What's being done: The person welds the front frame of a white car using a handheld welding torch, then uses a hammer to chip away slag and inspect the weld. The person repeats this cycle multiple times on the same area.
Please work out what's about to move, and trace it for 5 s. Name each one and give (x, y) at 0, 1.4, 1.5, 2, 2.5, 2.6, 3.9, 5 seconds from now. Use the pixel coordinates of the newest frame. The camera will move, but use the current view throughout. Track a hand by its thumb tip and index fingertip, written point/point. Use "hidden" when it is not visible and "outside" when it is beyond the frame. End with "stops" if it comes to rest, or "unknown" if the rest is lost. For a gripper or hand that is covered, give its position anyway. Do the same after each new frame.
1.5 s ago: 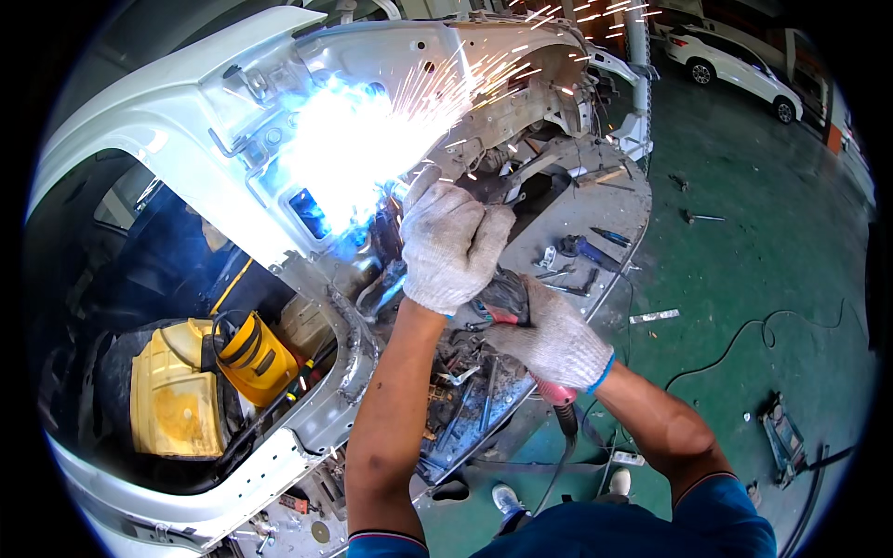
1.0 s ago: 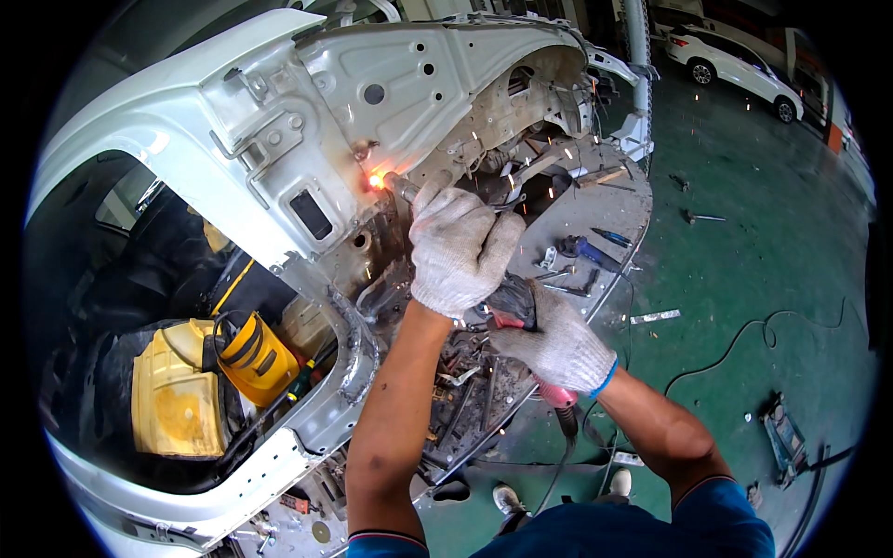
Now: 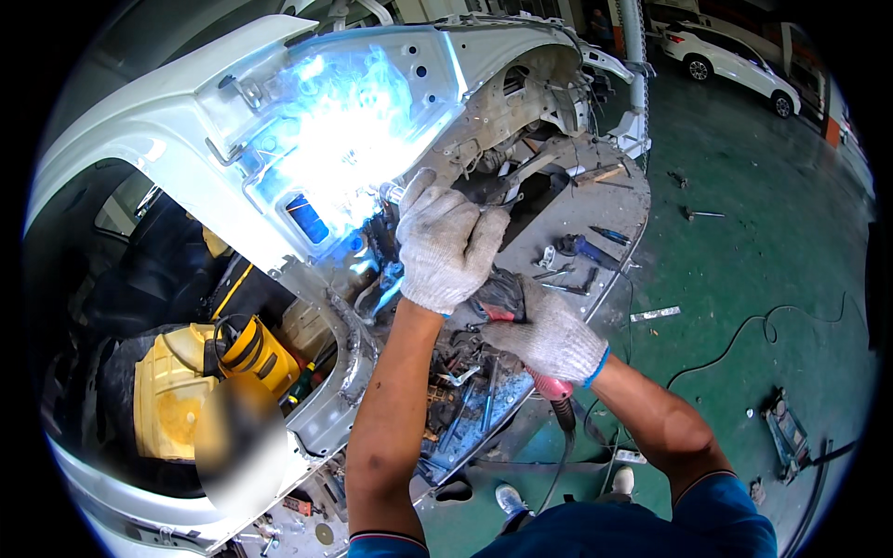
red and black welding torch: (500, 297) (502, 320) (495, 317) (479, 318) stops
flat-headed chipping hammer: (455, 412) (455, 412) (455, 412) (455, 420) (477, 418) (497, 447) (433, 202) (422, 206)
left hand: (499, 217)/(481, 229) outside outside (454, 557)/outside (377, 458)/(376, 454) (343, 398)/(333, 387) (344, 362)/(335, 360) (346, 362)/(337, 360)
right hand: (484, 332)/(507, 313) (503, 342)/(504, 335) (495, 335)/(501, 325) (453, 418)/(471, 406) (474, 407)/(476, 409) (493, 417)/(495, 422) (445, 214)/(453, 195) (441, 213)/(440, 197)

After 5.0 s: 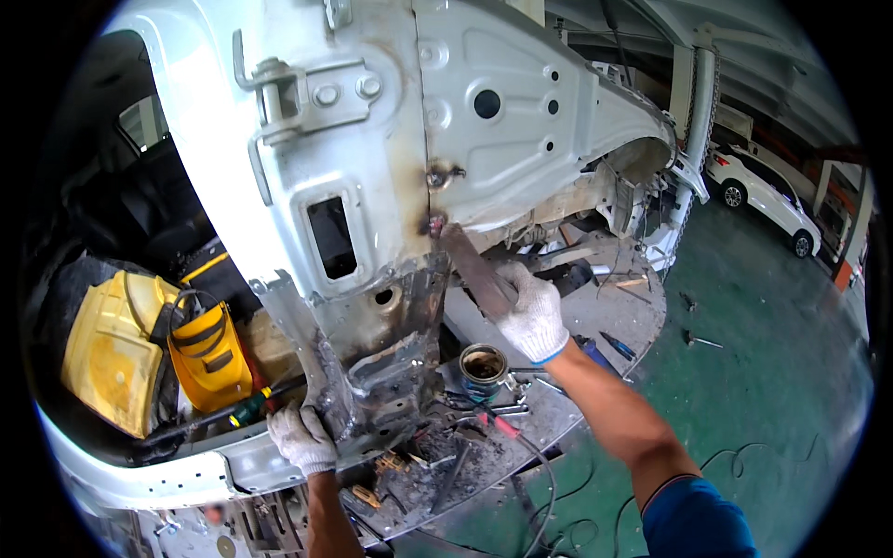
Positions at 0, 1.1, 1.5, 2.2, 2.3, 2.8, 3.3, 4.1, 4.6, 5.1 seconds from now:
flat-headed chipping hammer: (498, 286) (513, 289) (522, 268) (548, 321) (510, 257) (550, 284) (587, 338) (636, 361) (502, 408) (502, 527)
right hand: (490, 290)/(496, 270) (478, 289)/(487, 263) (507, 289)/(505, 266) (509, 282)/(505, 269) (506, 273)/(504, 266) (496, 291)/(495, 271) (513, 289)/(511, 277) (514, 308)/(510, 280) (486, 413)/(486, 399) (492, 530)/(500, 529)

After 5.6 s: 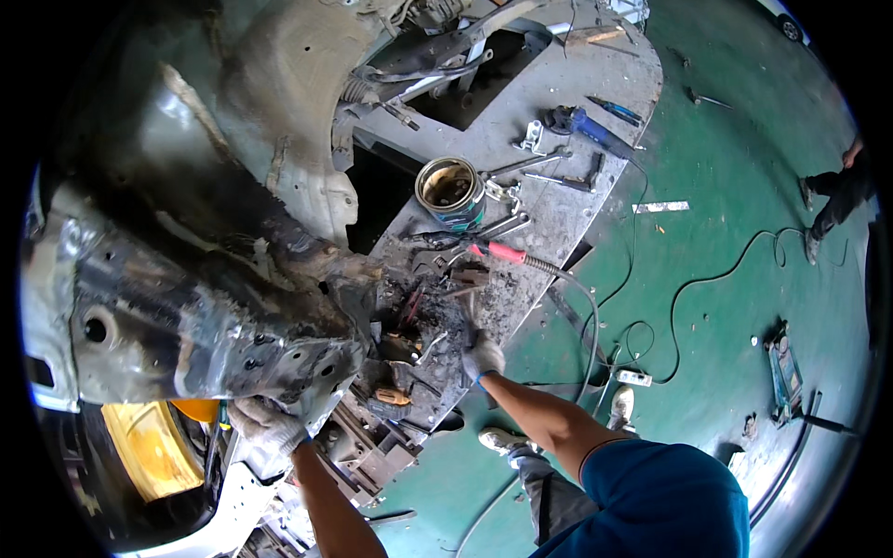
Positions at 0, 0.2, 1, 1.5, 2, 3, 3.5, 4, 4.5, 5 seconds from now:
red and black welding torch: (473, 246) (473, 246) (575, 328) outside outside hidden hidden hidden hidden hidden
flat-headed chipping hammer: (469, 356) (442, 367) (442, 367) hidden hidden hidden hidden hidden hidden hidden
left hand: (237, 396)/(233, 393) (240, 410)/(229, 410) (248, 386)/(245, 378) unknown
right hand: (467, 344)/(477, 338) (447, 349)/(453, 333) (577, 359)/(576, 314) (594, 523)/(614, 388) (587, 527)/(600, 383) outside outside outside outside unknown

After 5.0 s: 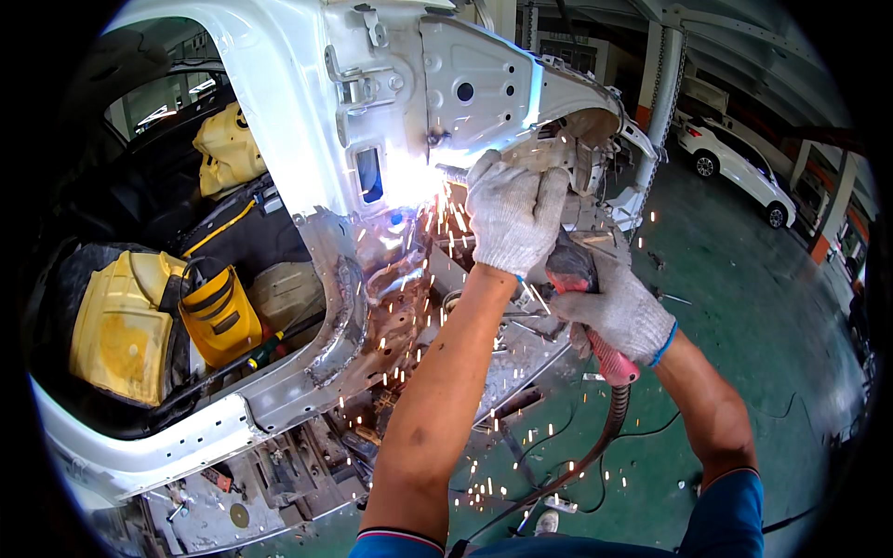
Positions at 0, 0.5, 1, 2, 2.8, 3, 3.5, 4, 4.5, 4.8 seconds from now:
left hand: (557, 173)/(544, 187) (572, 183)/(552, 200) (559, 179)/(542, 200) (577, 190)/(556, 207) (552, 180)/(542, 194) (552, 178)/(538, 195) (551, 176)/(537, 196) (562, 183)/(546, 197) (546, 176)/(538, 183) (541, 168)/(537, 177)
right hand: (555, 304)/(569, 288) (563, 312)/(567, 293) (555, 311)/(560, 296) (561, 312)/(567, 298) (553, 308)/(566, 296) (551, 308)/(567, 300) (551, 306)/(567, 299) (557, 315)/(565, 299) (548, 312)/(567, 308) (544, 309)/(566, 306)

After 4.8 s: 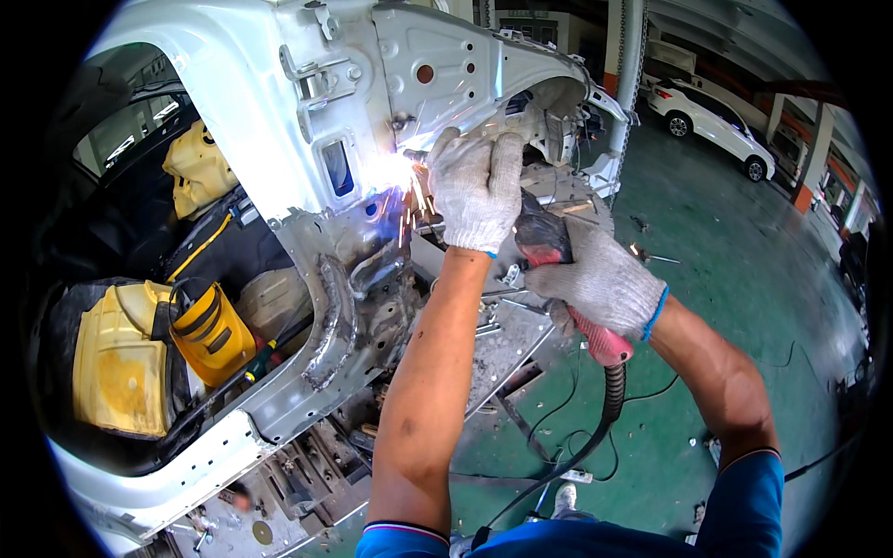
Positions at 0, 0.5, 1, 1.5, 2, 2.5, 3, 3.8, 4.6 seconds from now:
red and black welding torch: (541, 237) (555, 249) (541, 247) (536, 247) (551, 255) (538, 254) stops
left hand: (512, 139)/(509, 149) (533, 149)/(515, 174) (521, 151)/(504, 174) (514, 146)/(499, 171) (535, 154)/(518, 174) (517, 154)/(506, 175) (504, 146)/(501, 167) (519, 153)/(504, 174) (520, 151)/(504, 173)

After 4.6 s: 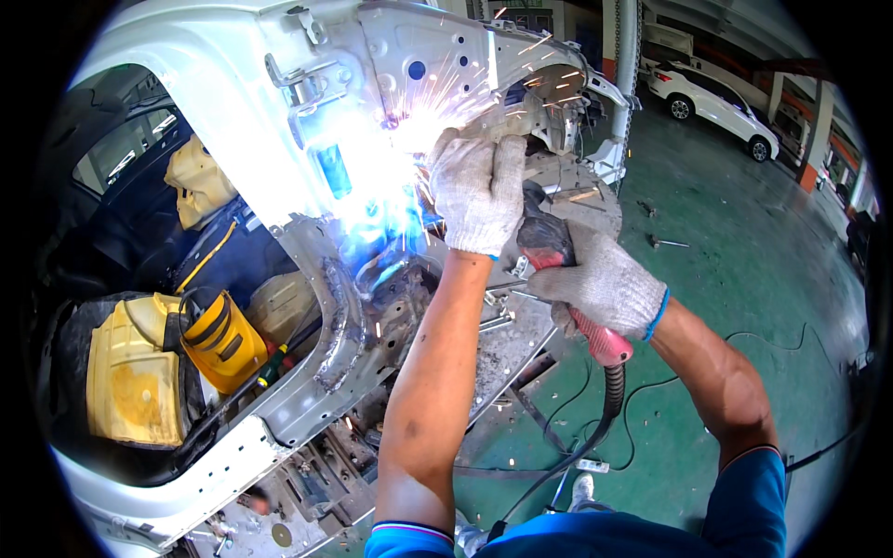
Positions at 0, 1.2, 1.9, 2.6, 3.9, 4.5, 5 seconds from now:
red and black welding torch: (546, 243) (549, 244) (586, 318) (642, 358) (468, 505) (496, 476) (499, 495)
flat-headed chipping hammer: hidden hidden hidden (504, 390) (436, 416) (488, 314) (412, 238)
left hand: (518, 143)/(504, 166) (522, 146)/(507, 171) (583, 248)/(574, 239) outside (474, 508)/(473, 505) (501, 475)/(500, 469) (504, 490)/(497, 479)
right hand: (535, 285)/(551, 275) (538, 286)/(550, 279) (576, 351)/(580, 330) (639, 384)/(638, 364) (425, 411)/(434, 408) (486, 319)/(483, 316) (443, 224)/(453, 213)

